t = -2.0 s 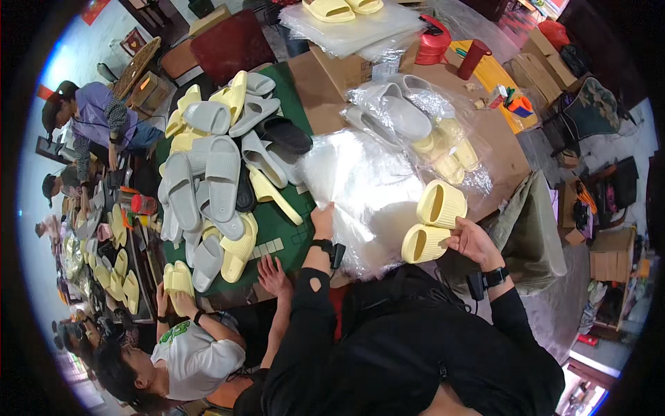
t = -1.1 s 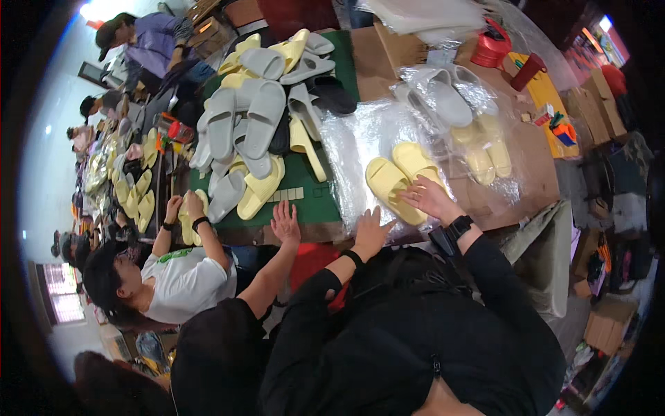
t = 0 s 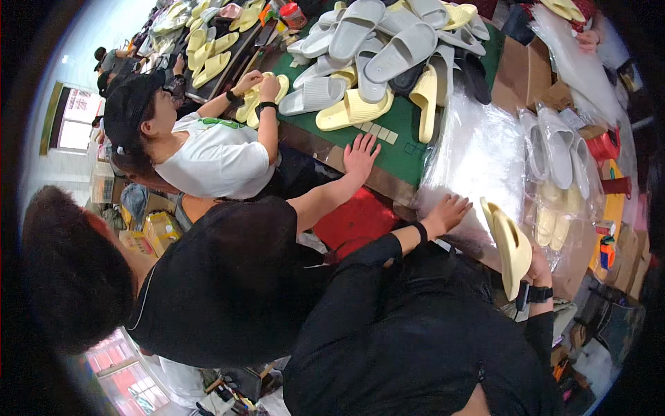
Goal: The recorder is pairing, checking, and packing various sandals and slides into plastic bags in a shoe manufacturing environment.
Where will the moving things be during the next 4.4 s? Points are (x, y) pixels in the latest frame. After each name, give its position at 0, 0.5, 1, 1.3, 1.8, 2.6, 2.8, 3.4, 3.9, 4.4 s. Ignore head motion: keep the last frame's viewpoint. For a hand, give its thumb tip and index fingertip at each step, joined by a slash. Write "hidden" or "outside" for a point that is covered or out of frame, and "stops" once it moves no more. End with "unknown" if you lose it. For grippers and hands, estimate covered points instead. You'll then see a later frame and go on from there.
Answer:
pair of yellow slides: (509, 248) (480, 249) (497, 234) (493, 213) (490, 181) (474, 167) (470, 167) (471, 158) (478, 151) (477, 151)
clear plastic bag: (476, 166) (483, 162) (487, 165) (489, 165) (496, 165) (477, 169) (472, 169) (473, 166) stops
left hand: (457, 220)/(471, 201) (458, 198)/(462, 187) (475, 202)/(482, 191) (478, 212)/(490, 202) (456, 202)/(464, 171) (438, 200)/(434, 185) (434, 202)/(431, 188) (433, 205)/(436, 196) (438, 216)/(443, 206) (437, 211)/(442, 204)
right hand: (517, 249)/(512, 241) (492, 259)/(484, 249) (495, 240)/(497, 235) (486, 224)/(493, 215) (472, 196)/(487, 188) (474, 208)/(488, 197) (470, 211)/(482, 200) (458, 213)/(462, 197) (468, 211)/(475, 200) (452, 212)/(452, 196)

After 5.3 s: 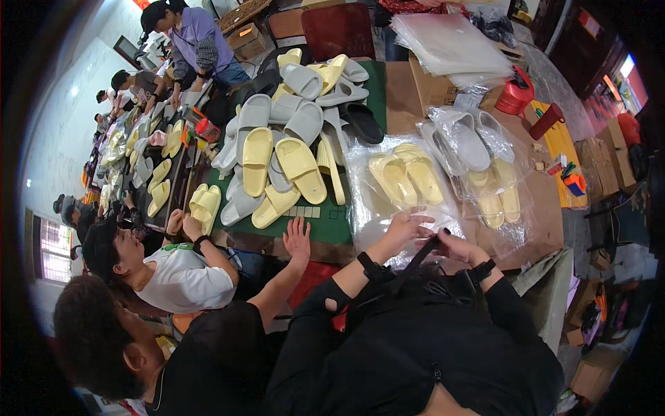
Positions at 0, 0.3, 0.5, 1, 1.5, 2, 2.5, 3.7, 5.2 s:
pair of yellow slides: (406, 178) (419, 189) (407, 194) (383, 165) (469, 120) (457, 146) (439, 147) (465, 185) hidden
clear plastic bag: (405, 189) (418, 197) (411, 201) (389, 175) (471, 129) (464, 154) (449, 153) (472, 192) hidden
left hand: (422, 219)/(424, 210) (441, 241)/(447, 236) (434, 258)/(442, 256) (429, 237)/(425, 213) (421, 244)/(425, 240) (412, 242)/(411, 236) (400, 259)/(402, 242) stops
right hand: (439, 228)/(424, 238) (457, 205)/(439, 210) (427, 218)/(423, 213) (409, 152)/(399, 151) (498, 149)/(495, 149) (504, 179)/(507, 186) (485, 151)/(490, 154) (510, 206)/(509, 208) unknown

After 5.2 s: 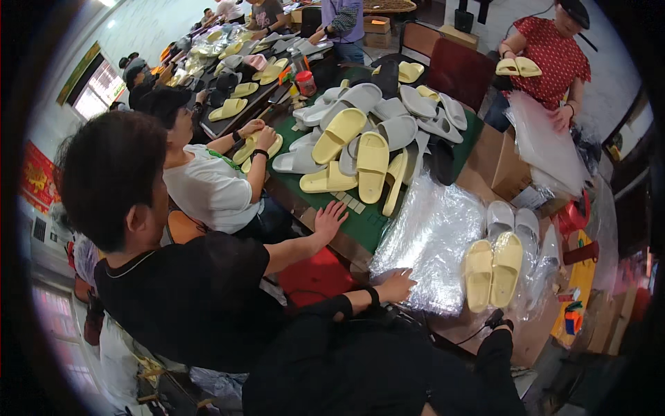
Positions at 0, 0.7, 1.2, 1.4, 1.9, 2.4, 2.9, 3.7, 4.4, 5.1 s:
pair of yellow slides: hidden hidden (473, 250) (512, 276) (511, 384) outside outside (445, 383) stops
clear plastic bag: hidden hidden (476, 255) (516, 283) (513, 391) outside outside (442, 384) hidden hidden
bagged pair of yellow slides: hidden hidden hidden (541, 299) (533, 415) outside outside hidden hidden hidden
bagged pair of grey slides: hidden hidden (534, 225) (567, 263) (569, 382) outside outside hidden hidden hidden
bagged pair of grey slides: (511, 224) (511, 224) (511, 224) (511, 224) (511, 224) (511, 224) (511, 224) (511, 224) (503, 241) (552, 296)
left hand: (406, 293)/(415, 283) (408, 294)/(418, 286) (395, 294)/(405, 287) (406, 300)/(416, 296) (433, 341)/(445, 339) (424, 378)/(424, 376) (424, 372)/(426, 370) (429, 373)/(432, 371) (438, 375)/(450, 373) (426, 367)/(427, 365)

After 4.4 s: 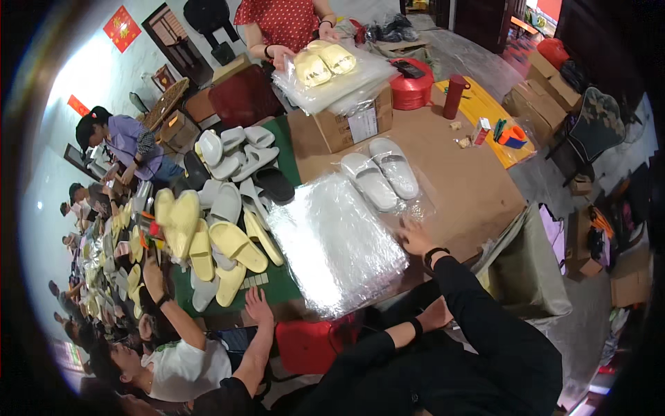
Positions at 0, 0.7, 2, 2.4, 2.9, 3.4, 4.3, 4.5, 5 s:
bagged pair of grey slides: (381, 175) (450, 166) (493, 298) hidden hidden hidden hidden hidden hidden
stack of clear plastic bags: (337, 244) (337, 244) (337, 244) (337, 244) (343, 240) (348, 236) (345, 229) stops
pair of yellow slides: (178, 222) (178, 222) (178, 222) (178, 222) (178, 222) (178, 222) (186, 207) (188, 207) (209, 205)
left hand: (458, 311)/(466, 298) (445, 313)/(446, 309) (456, 308)/(457, 307) (439, 304)/(446, 288) (328, 266)/(302, 266) (325, 263)/(315, 257) (215, 207)/(199, 209) (209, 203)/(196, 209) (224, 199)/(222, 195)
right hand: (408, 241)/(402, 225) (490, 203)/(489, 182) (468, 322)/(472, 325) (485, 298)/(486, 294) (407, 251)/(412, 240) (391, 248)/(406, 236) (352, 284)/(336, 271) (358, 279)/(343, 263) (355, 255)/(348, 238)

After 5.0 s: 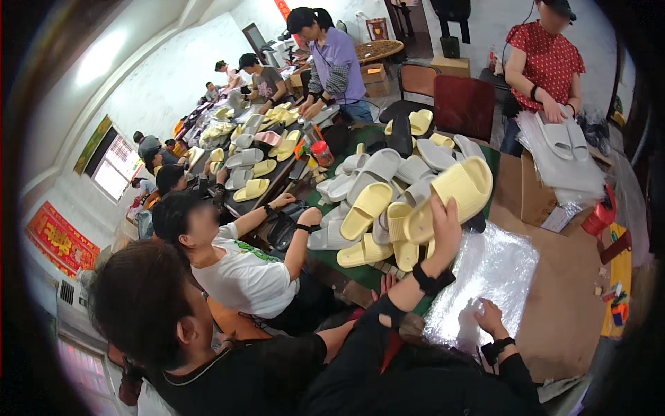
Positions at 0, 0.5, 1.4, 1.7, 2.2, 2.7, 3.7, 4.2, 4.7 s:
pair of yellow slides: (449, 200) (484, 282) (491, 299) (491, 299) (486, 283) (482, 284) (488, 290) (519, 335) (494, 351)
left hand: (452, 200)/(447, 193) (491, 274)/(483, 262) (495, 261)/(502, 245) (506, 320)/(513, 310) (497, 338)/(493, 335) (460, 343)/(466, 335) (446, 342)/(456, 337) (467, 337)/(478, 322) (466, 310)/(478, 295)
right hand: (476, 313)/(482, 297) (471, 335)/(473, 321) (453, 315)/(447, 312) (503, 256)/(497, 256) (471, 302)/(471, 296) (494, 289)/(496, 279) (479, 294)/(486, 288) (528, 345)/(524, 336) (503, 353)/(496, 348)

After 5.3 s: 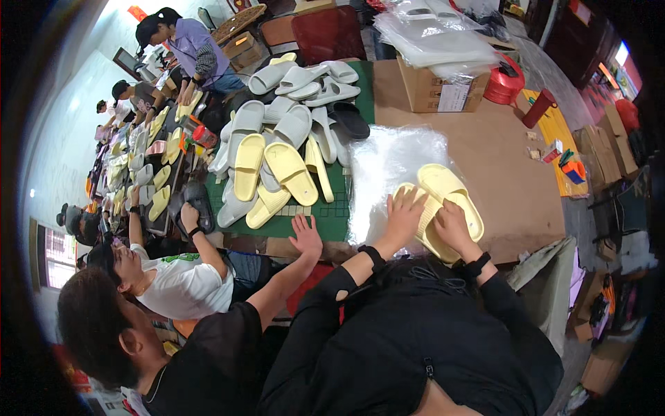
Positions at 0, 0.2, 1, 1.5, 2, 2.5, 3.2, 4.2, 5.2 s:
pair of yellow slides: (441, 210) (434, 199) (411, 182) (408, 180) (410, 182) (469, 162) (486, 177) (478, 179) (478, 179)
clear plastic bag: (399, 185) (408, 179) (408, 189) (407, 188) (408, 189) (469, 164) (493, 188) (483, 189) (483, 189)
pair of black slides: (193, 206) (193, 206) (193, 206) (193, 206) (193, 206) (193, 206) (248, 148) (256, 125) (404, 185)
left hand: (417, 212)/(424, 195) (427, 222)/(439, 206) (382, 238)/(378, 213) (386, 240)/(392, 216) (408, 234)/(414, 223) (353, 189)/(339, 174) (262, 175)/(257, 179) (303, 169)/(298, 159) (389, 247)/(393, 232)
right hand: (436, 220)/(440, 218) (432, 211)/(437, 205) (428, 221)/(430, 218) (413, 237)/(409, 225) (417, 219)/(415, 209) (489, 140)/(482, 137) (524, 205)/(521, 205) (426, 173)/(424, 154) (437, 180)/(439, 167)

